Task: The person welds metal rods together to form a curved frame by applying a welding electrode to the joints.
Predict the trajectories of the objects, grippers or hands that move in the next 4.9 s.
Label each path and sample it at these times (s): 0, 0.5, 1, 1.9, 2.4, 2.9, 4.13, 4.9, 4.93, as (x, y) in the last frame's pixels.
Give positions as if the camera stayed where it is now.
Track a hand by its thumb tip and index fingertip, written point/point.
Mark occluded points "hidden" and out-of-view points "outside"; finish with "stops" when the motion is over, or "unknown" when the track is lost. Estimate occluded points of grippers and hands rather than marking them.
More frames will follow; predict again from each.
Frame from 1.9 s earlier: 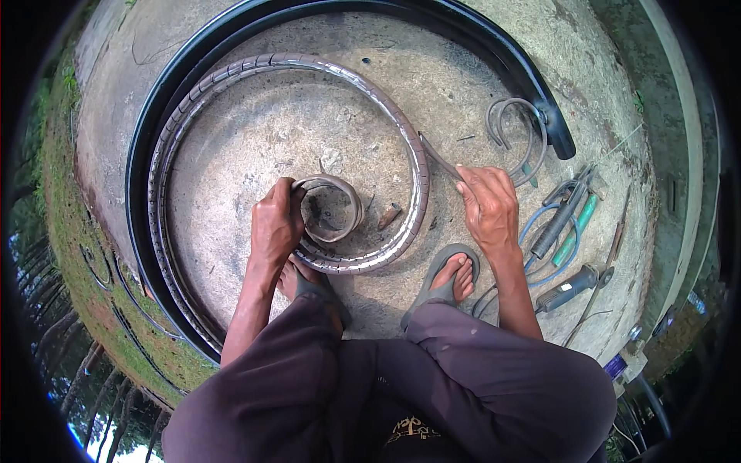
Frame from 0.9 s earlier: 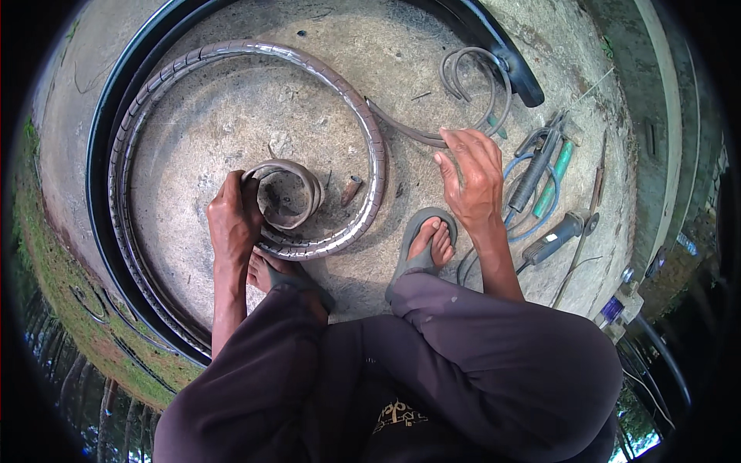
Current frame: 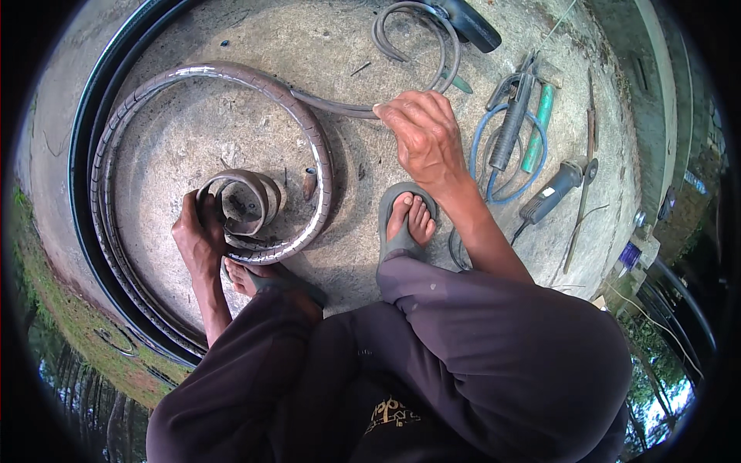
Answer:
welding electrode holder with rod: (514, 116) (514, 116) (514, 116) (561, 123) (543, 178) (495, 181) (486, 188) stops
right hand: (395, 121)/(381, 108) (400, 122)/(388, 100) (521, 106)/(550, 109) (538, 146)/(563, 137) (540, 219)/(568, 197) (518, 223)/(530, 190) (508, 230)/(518, 199) stops

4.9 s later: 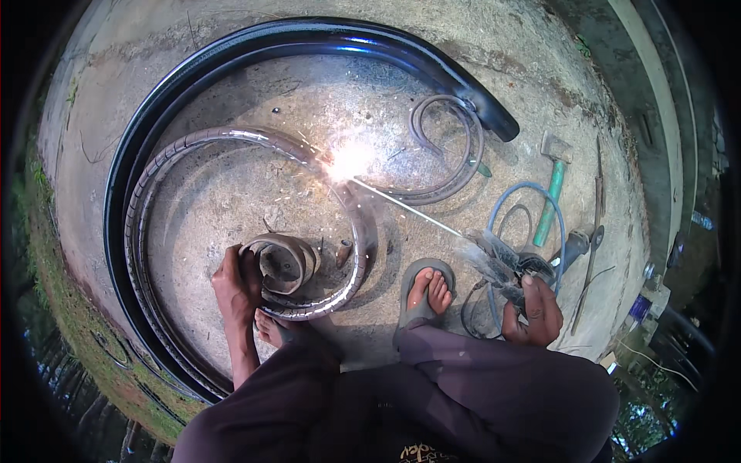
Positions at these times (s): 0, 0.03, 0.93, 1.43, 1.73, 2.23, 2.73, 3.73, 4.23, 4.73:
welding electrode holder with rod: (500, 269) (500, 269) (498, 267) (501, 262) (527, 255) (518, 254) (498, 263) (496, 264) (487, 254) (493, 259)
right hand: (517, 302)/(525, 276) (517, 302)/(525, 276) (513, 304)/(524, 275) (517, 297)/(527, 271) (526, 286)/(540, 264) (522, 287)/(535, 263) (514, 297)/(525, 272) (513, 296)/(521, 274) stops

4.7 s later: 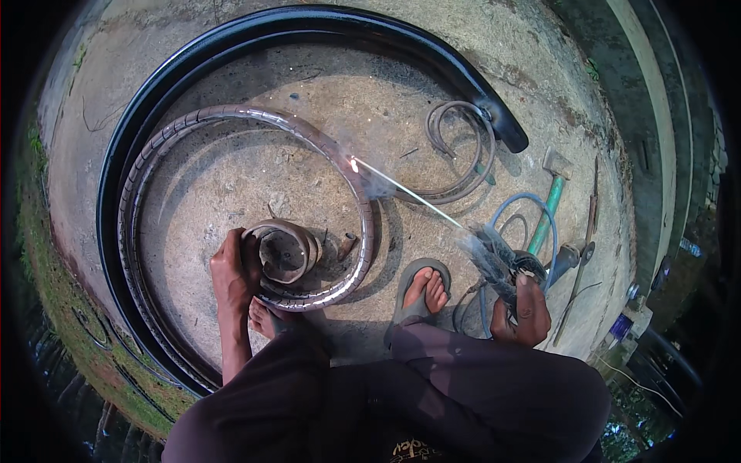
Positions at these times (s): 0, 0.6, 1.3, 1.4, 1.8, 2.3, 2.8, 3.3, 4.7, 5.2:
welding electrode holder with rod: (494, 263) (487, 260) (515, 249) (519, 234) (489, 153) (459, 153) (536, 224) (549, 199) (564, 293) (505, 251)
large notched metal spiral: (284, 252) (282, 251) (283, 250) (284, 249) (286, 244) (270, 259) (270, 259) (280, 254) (294, 253) (136, 259)
left hand: (251, 239)/(247, 235) (251, 238)/(247, 235) (256, 239)/(251, 232) (257, 241)/(251, 231) (264, 238)/(250, 220) (215, 281)/(189, 250) (285, 253)/(269, 215) (293, 252)/(292, 217) (298, 250)/(306, 213) (147, 227)/(119, 204)
right hand: (511, 295)/(519, 275) (508, 297)/(515, 273) (509, 282)/(531, 258) (509, 271)/(535, 245) (466, 217)/(502, 171) (442, 202)/(472, 151) (516, 239)/(553, 223) (519, 242)/(557, 224) (527, 318)/(568, 307) (486, 286)/(523, 264)

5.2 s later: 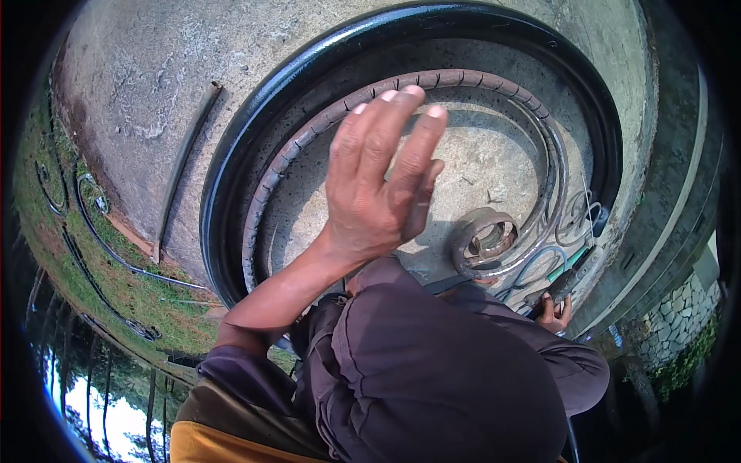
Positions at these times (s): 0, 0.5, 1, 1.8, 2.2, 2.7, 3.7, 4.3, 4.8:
welding electrode holder with rod: (564, 281) (568, 273) (569, 267) (568, 233) (569, 228) (585, 226) (573, 227) (544, 242) (533, 230)
left hand: (433, 166)/(443, 119) (370, 132)/(356, 85) (390, 120)/(396, 70) (349, 104)/(370, 68) (356, 104)/(377, 70) (390, 92)/(390, 38) (352, 55)/(330, 18) (551, 277)/(540, 249) (522, 285)/(516, 248)
right hand: (549, 295)/(566, 292) (548, 289)/(567, 282) (546, 284)/(565, 279) (540, 261)/(566, 250) (540, 254)/(565, 243) (559, 243)/(579, 238) (549, 246)/(567, 239) (528, 271)/(559, 263) (495, 284)/(500, 262)

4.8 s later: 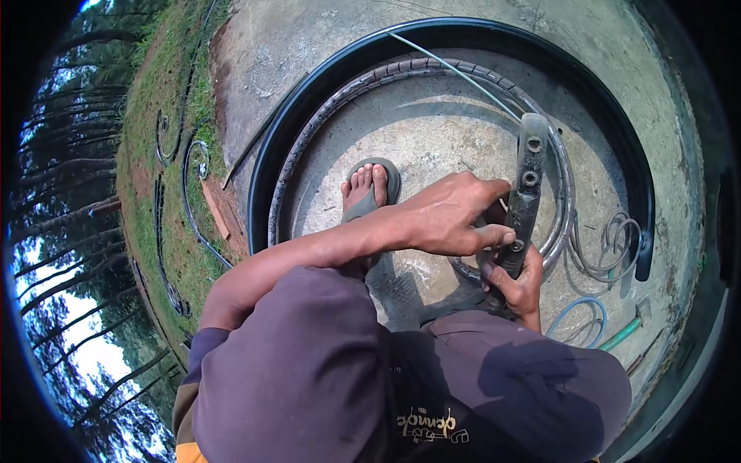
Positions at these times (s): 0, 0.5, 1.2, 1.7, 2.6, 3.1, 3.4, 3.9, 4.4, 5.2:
welding electrode holder with rod: (524, 197) (576, 249) (566, 282) (571, 226) (549, 239) (545, 240) (533, 230) (517, 208) (509, 203) (503, 209)
thin bent metal wire: outside outside outside (240, 92) (374, 170) (352, 142) (339, 166) (329, 138) (325, 116) (322, 113)
left hand: (503, 239)/(499, 204) (394, 97)/(396, 82) outside (162, 89)/(172, 76) (438, 183)/(460, 168) (414, 166)/(427, 154) (419, 174)/(426, 164) (410, 138)/(421, 128) (407, 129)/(417, 121) (406, 130)/(417, 123)
right hand: (484, 265)/(492, 240) (522, 287)/(533, 281) (516, 310)/(528, 313) (516, 265)/(529, 259) (513, 284)/(530, 284) (511, 283)/(530, 277) (505, 276)/(523, 268) (497, 255)/(516, 247) (492, 250)/(511, 239) (494, 254)/(514, 239)

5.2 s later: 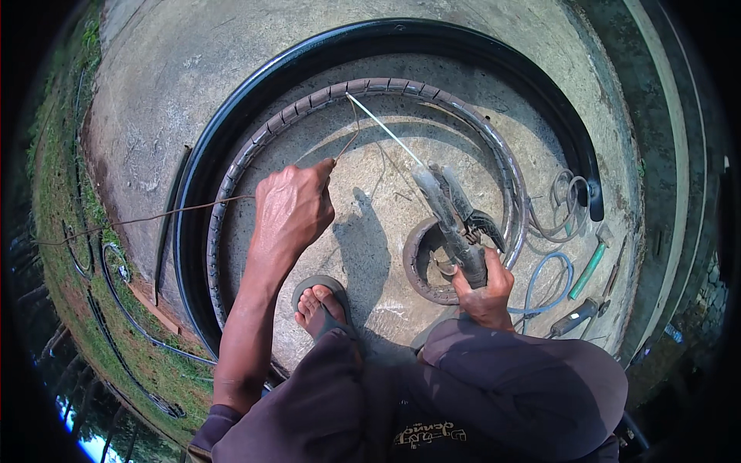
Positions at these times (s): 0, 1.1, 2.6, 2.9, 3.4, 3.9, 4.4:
thin bent metal wire: (220, 201) (208, 201) (204, 198) (214, 190) (206, 197) stops
left hand: (322, 182)/(329, 166) (315, 196)/(325, 166) (313, 188)/(323, 169) (321, 192)/(326, 176) (314, 191)/(322, 172) stops
right hand: (459, 269)/(474, 249) (457, 270)/(472, 246) (466, 271)/(469, 265) (467, 272)/(478, 253) (464, 270)/(476, 248) (464, 267)/(477, 245) (465, 266)/(470, 254)

